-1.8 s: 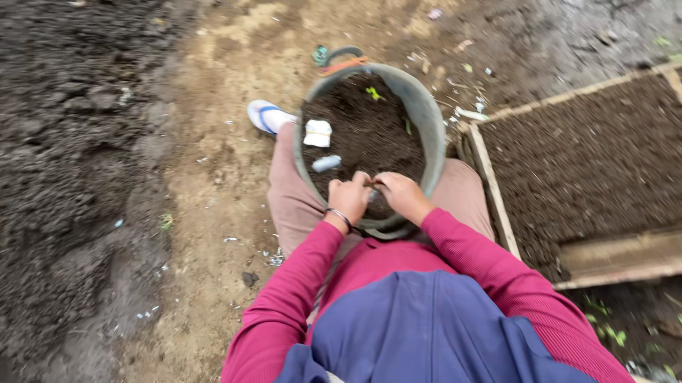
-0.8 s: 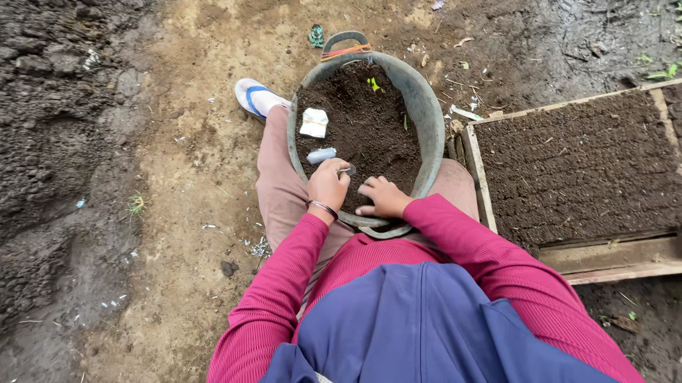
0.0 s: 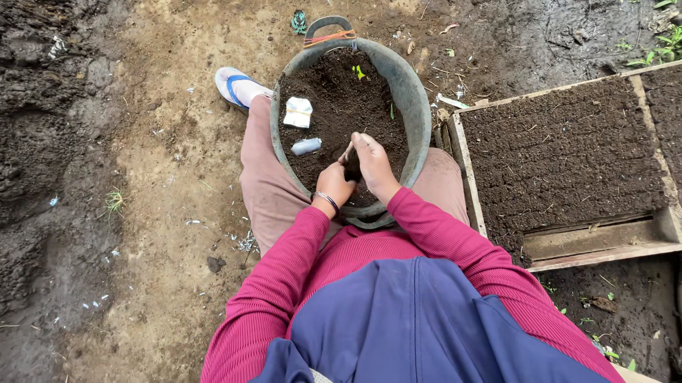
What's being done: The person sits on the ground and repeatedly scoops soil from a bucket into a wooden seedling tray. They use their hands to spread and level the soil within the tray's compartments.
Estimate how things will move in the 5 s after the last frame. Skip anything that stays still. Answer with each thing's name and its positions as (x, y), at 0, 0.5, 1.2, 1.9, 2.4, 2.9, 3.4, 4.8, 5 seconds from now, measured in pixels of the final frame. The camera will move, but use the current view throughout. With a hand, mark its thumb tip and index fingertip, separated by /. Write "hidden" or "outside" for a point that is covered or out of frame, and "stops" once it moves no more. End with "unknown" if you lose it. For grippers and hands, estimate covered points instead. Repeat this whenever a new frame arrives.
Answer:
small clear plastic seedling bag: (350, 172) (346, 174) (576, 229) hidden hidden hidden hidden hidden hidden
small clear plastic seedling bag: hidden hidden hidden (358, 179) (344, 186) (336, 186) (330, 181) (360, 168) (359, 164)
left hand: (352, 182)/(348, 175) (346, 180)/(351, 167) (308, 155)/(306, 155) (355, 176)/(356, 171) (336, 175)/(335, 168) (330, 188)/(326, 177) (326, 195)/(321, 185) (359, 176)/(354, 169) (360, 176)/(355, 169)
right hand: (353, 134)/(344, 150) (346, 193)/(340, 157) (570, 233)/(580, 219) (514, 195)/(518, 185) (341, 172)/(342, 171) (345, 184)/(346, 177) (337, 177)/(340, 177) (374, 119)/(364, 132) (363, 126)/(356, 140)

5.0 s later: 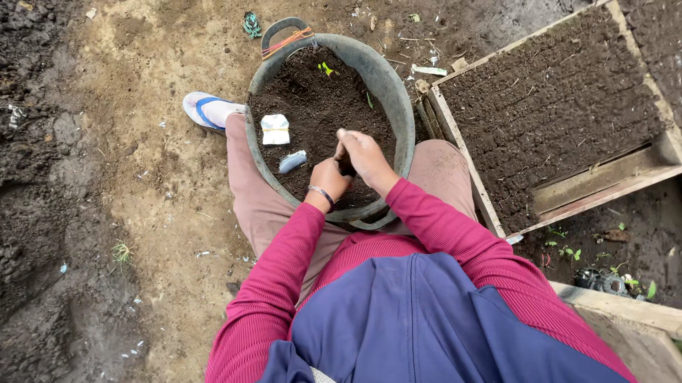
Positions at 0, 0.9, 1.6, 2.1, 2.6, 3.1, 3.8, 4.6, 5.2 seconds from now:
small clear plastic seedling bag: (344, 167) (483, 150) hidden hidden hidden hidden hidden hidden hidden
small clear plastic seedling bag: hidden (340, 190) (353, 184) (349, 179) (326, 178) (322, 163) (338, 172) (425, 153) (554, 182)
left hand: (348, 178)/(343, 171) (334, 189)/(322, 184) (349, 175)/(347, 174) (342, 173)/(336, 165) (325, 173)/(322, 175) (318, 169)/(321, 161) (341, 182)/(333, 177) (303, 162)/(288, 159) (308, 159)/(308, 159)
right hand: (339, 131)/(335, 147) (477, 159)/(480, 143) (547, 189)/(547, 187) (348, 173)/(352, 171) (335, 178)/(336, 178) (344, 201)/(339, 184) (331, 133)/(327, 150) (421, 163)/(417, 148) (553, 184)/(557, 178)

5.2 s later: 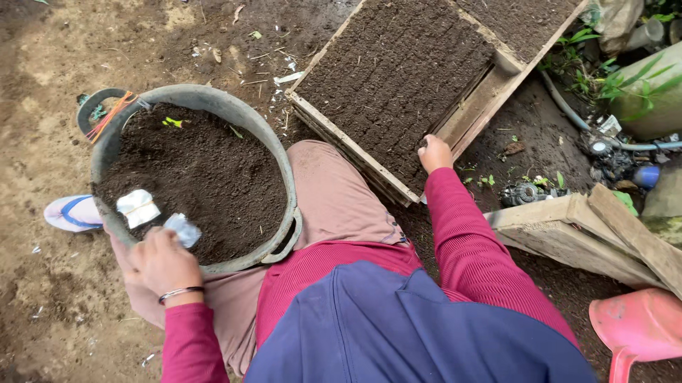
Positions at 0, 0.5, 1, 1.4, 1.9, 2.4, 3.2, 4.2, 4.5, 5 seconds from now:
small clear plastic seedling bag: (185, 233) (242, 221) (219, 249) (197, 249) (169, 226) (226, 224) (224, 238) (440, 149) (432, 152) hidden
left hand: (173, 237)/(173, 236) (235, 228)/(231, 221) (218, 242)/(207, 246) (184, 240)/(186, 236) (168, 233)/(167, 224) (234, 232)/(223, 220) (212, 245)/(205, 234) (233, 214)/(230, 212) (235, 215)/(234, 211) (230, 219)/(230, 215)
right hand: (423, 147)/(425, 139) (276, 181)/(258, 168) (224, 240)/(220, 236) (183, 253)/(183, 248) (238, 248)/(238, 230) (181, 195)/(188, 205) (231, 254)/(222, 241) (441, 152)/(443, 142) (438, 155)/(435, 146) (414, 130)/(416, 131)

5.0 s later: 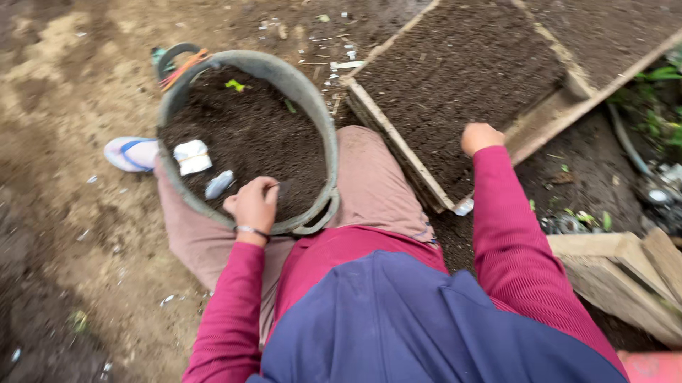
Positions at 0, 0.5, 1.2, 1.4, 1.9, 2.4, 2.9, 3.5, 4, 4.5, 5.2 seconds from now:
small clear plastic seedling bag: (281, 191) (274, 193) (237, 204) (233, 193) (264, 190) (247, 193) (266, 194) (493, 149) hidden hidden hidden
small clear plastic seedling bag: hidden hidden hidden hidden hidden hidden hidden (215, 188) (257, 190) (267, 199) (224, 205)
left hand: (275, 188)/(277, 184) (263, 190)/(258, 181) (230, 204)/(236, 201) (229, 198)/(230, 191) (269, 193)/(266, 193) (264, 198)/(258, 195) (212, 201)/(207, 195) (206, 194)/(200, 189) (254, 195)/(250, 190) (258, 197)/(256, 192) (217, 208)/(222, 202)
right hand: (469, 139)/(470, 140) (265, 183)/(263, 179) (253, 166)/(238, 171) (252, 202)/(253, 186) (231, 168)/(236, 169) (219, 181)/(217, 185) (268, 203)/(257, 190) (493, 155)/(493, 152) (466, 136)/(470, 134) (262, 184)/(262, 187) (246, 193)/(230, 180)

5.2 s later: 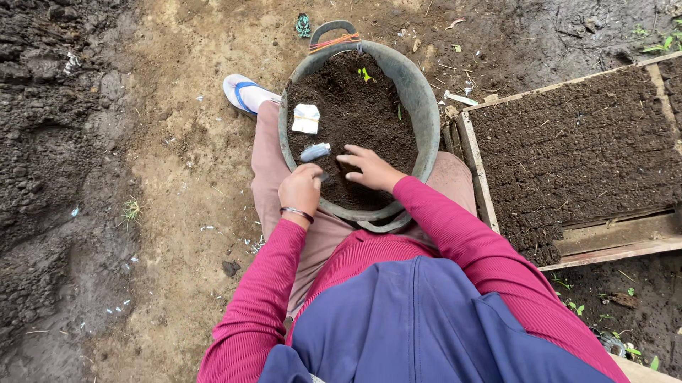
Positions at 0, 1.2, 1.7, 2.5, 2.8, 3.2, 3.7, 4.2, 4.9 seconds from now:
small clear plastic seedling bag: (323, 177) (352, 176) (351, 183) (431, 167) (601, 209) hidden hidden hidden hidden
small clear plastic seedling bag: hidden hidden hidden hidden (318, 147) (344, 165) (380, 175) (363, 191) (333, 160)
left hand: (316, 177)/(322, 174) (359, 187)/(353, 179) (354, 188)/(358, 174) (313, 153)/(305, 153) (313, 152)/(313, 152) (336, 161)/(332, 157) (376, 179)/(376, 170) (364, 181)/(358, 178) (327, 162)/(333, 156)
right hand: (347, 175)/(338, 158) (349, 161)/(342, 159) (365, 149)/(362, 157) (426, 178)/(429, 155) (590, 217)/(598, 205) (575, 246)/(576, 244) (417, 175)/(416, 153) (370, 183)/(373, 182) (349, 129)/(352, 115)

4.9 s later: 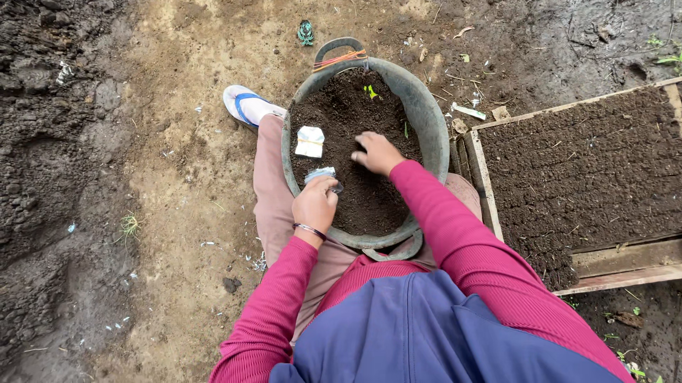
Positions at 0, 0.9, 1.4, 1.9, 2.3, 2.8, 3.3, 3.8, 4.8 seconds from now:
small clear plastic seedling bag: (336, 188) (364, 202) (359, 204) (355, 209) (355, 206) (362, 208) (359, 206) (360, 207) (612, 265)
left hand: (330, 191)/(336, 184) (364, 212)/(360, 203) (360, 208)/(364, 191) (361, 219)/(357, 212) (365, 216)/(362, 203) (371, 215)/(367, 196) (367, 214)/(366, 195) (372, 217)/(369, 198) (320, 185)/(323, 181)
right hand: (353, 154)/(355, 138) (369, 160)/(365, 173) (379, 206)/(369, 175) (363, 222)/(355, 196) (379, 223)/(379, 208) (369, 193)/(361, 185) (368, 211)/(369, 203) (372, 208)/(373, 173) (615, 269)/(615, 267)

